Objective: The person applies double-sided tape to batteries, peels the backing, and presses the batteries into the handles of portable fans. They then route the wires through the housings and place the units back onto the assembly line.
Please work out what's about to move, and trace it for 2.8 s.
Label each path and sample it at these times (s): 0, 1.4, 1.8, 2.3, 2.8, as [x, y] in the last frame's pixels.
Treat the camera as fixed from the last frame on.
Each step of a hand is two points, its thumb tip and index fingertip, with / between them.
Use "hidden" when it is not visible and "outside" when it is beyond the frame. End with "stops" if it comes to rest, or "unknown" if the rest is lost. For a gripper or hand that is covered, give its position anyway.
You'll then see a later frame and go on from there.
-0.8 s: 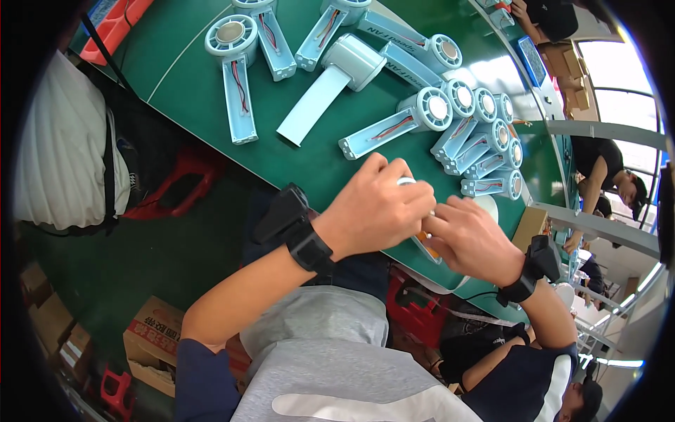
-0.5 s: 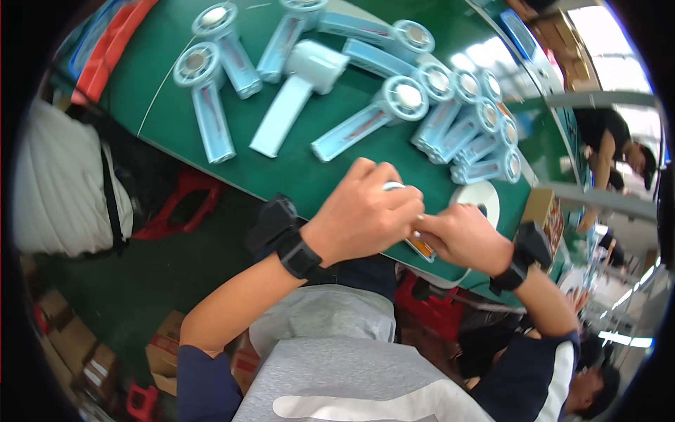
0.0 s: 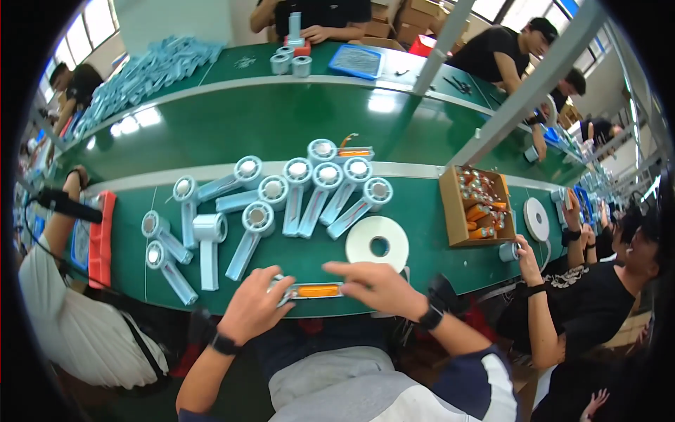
light blue portable fan with orange battery: [306, 290] [322, 136] stops
cardboard box of orange batteries: [477, 206] [477, 206] [455, 231] [471, 260] [497, 239]
left hand: [283, 306]/[284, 283] [369, 281]/[382, 253] [425, 223]/[412, 207] [433, 268]/[424, 272] [458, 266]/[469, 280]
right hand: [342, 297]/[337, 277] [497, 208]/[503, 211] [465, 268]/[468, 267] [473, 296]/[466, 281] [532, 224]/[525, 205]

